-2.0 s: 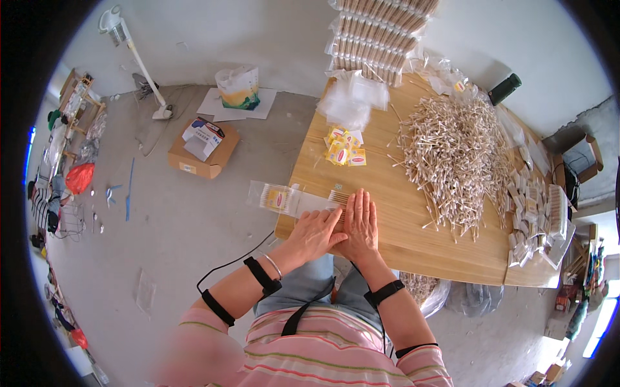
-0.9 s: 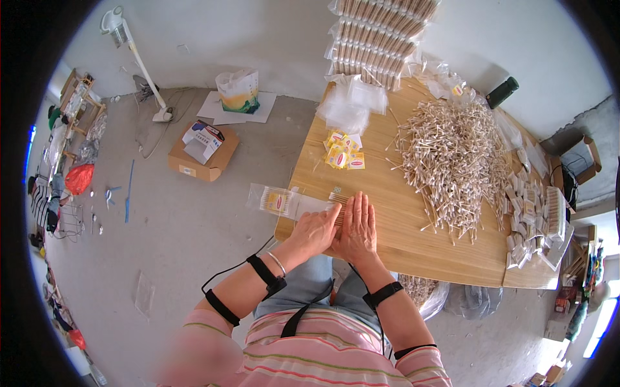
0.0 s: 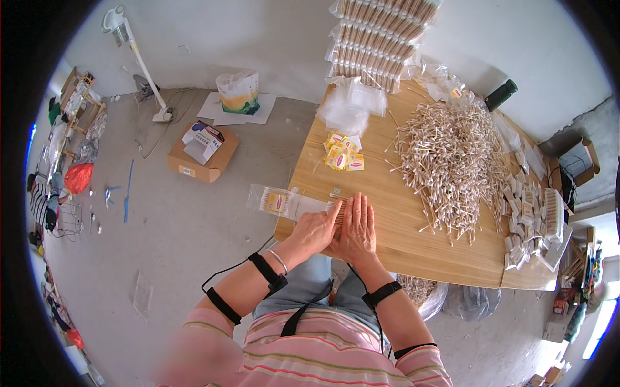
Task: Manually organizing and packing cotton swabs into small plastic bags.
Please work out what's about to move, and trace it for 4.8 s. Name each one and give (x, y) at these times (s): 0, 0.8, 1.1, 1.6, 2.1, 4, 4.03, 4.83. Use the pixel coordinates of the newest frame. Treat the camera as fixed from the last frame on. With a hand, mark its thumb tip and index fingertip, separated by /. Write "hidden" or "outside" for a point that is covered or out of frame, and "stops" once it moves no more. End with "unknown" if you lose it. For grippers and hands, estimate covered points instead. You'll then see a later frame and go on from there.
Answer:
bunch of cotton swabs: (342, 212) (338, 215) (337, 216) (332, 215) (332, 215) (308, 210) stops
single cotton swab: hidden (336, 195) (346, 184) stops
left hand: (336, 226)/(336, 198) (336, 195)/(335, 187) (333, 188)/(332, 180) (318, 199)/(322, 183) (318, 198)/(324, 184) (291, 199)/(301, 182) (291, 198)/(301, 182) (296, 201)/(304, 185)

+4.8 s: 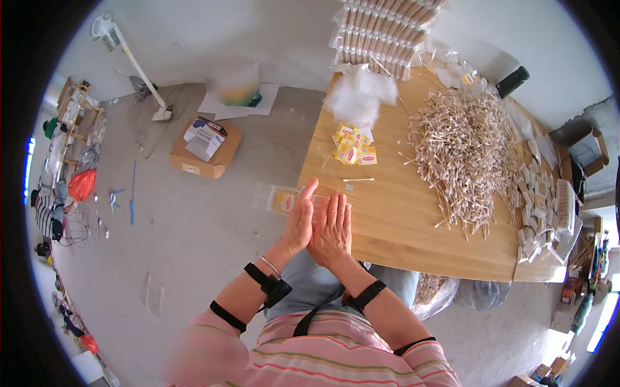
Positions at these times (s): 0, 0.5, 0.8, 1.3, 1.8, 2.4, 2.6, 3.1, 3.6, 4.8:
bunch of cotton swabs: (318, 209) (310, 207) (306, 206) (301, 203) (307, 207) (285, 202) stops
left hand: (306, 200)/(313, 181) (280, 197)/(273, 176) (281, 195)/(279, 180) (276, 192)/(281, 178) (267, 191)/(276, 175) (271, 196)/(282, 177) (273, 195)/(283, 176) (305, 194)/(303, 178) (412, 174)/(425, 152) (379, 189)/(378, 184)

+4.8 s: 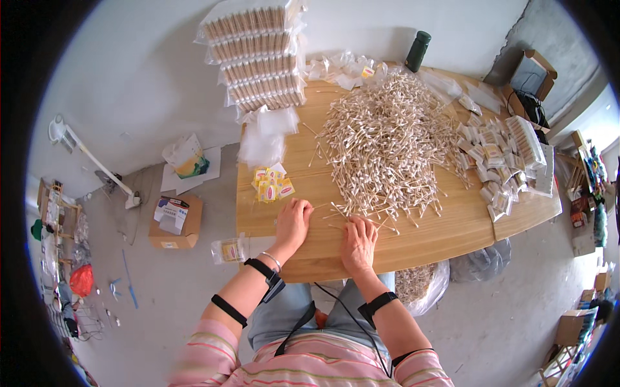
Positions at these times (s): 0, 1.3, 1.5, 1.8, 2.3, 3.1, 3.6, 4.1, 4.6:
left hand: (313, 211)/(311, 208) (320, 241)/(325, 236) (322, 240)/(326, 236) (323, 240)/(325, 235) (322, 231)/(317, 218) (323, 236)/(323, 231) (322, 232)/(322, 221) stops
right hand: (347, 232)/(348, 225) (341, 214)/(347, 206) (331, 220)/(332, 213) (355, 218)/(355, 210) (336, 223)/(335, 209) (358, 212)/(356, 205) (335, 222)/(332, 212) (358, 219)/(354, 210) (360, 220)/(357, 215)

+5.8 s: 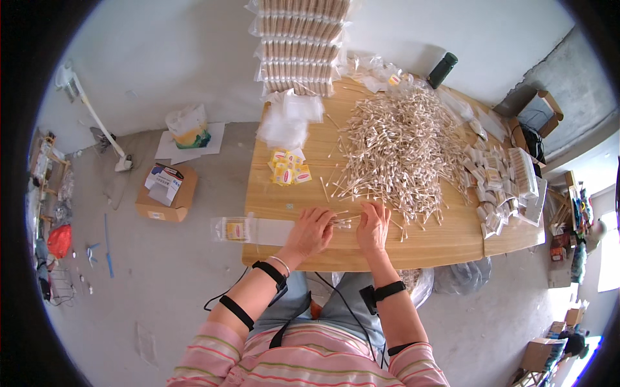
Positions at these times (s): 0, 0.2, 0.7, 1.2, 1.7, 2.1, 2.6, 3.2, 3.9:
bunch of cotton swabs: (338, 222) (340, 220) (338, 219) (340, 220) (317, 227) (314, 225) (320, 226) (320, 222) (314, 224)
left hand: (329, 229)/(332, 214) (330, 226)/(333, 217) (330, 227)/(335, 216) (341, 229)/(334, 198) (306, 220)/(304, 202) (305, 216)/(301, 201) (299, 214)/(296, 198) (305, 216)/(304, 200) (296, 212)/(299, 197)
right hand: (363, 214)/(360, 206) (364, 219)/(361, 212) (343, 215)/(340, 210) (361, 218)/(375, 202) (312, 238)/(324, 211) (309, 241)/(317, 211) (319, 240)/(342, 206) (327, 221)/(340, 203) (303, 242)/(317, 212)

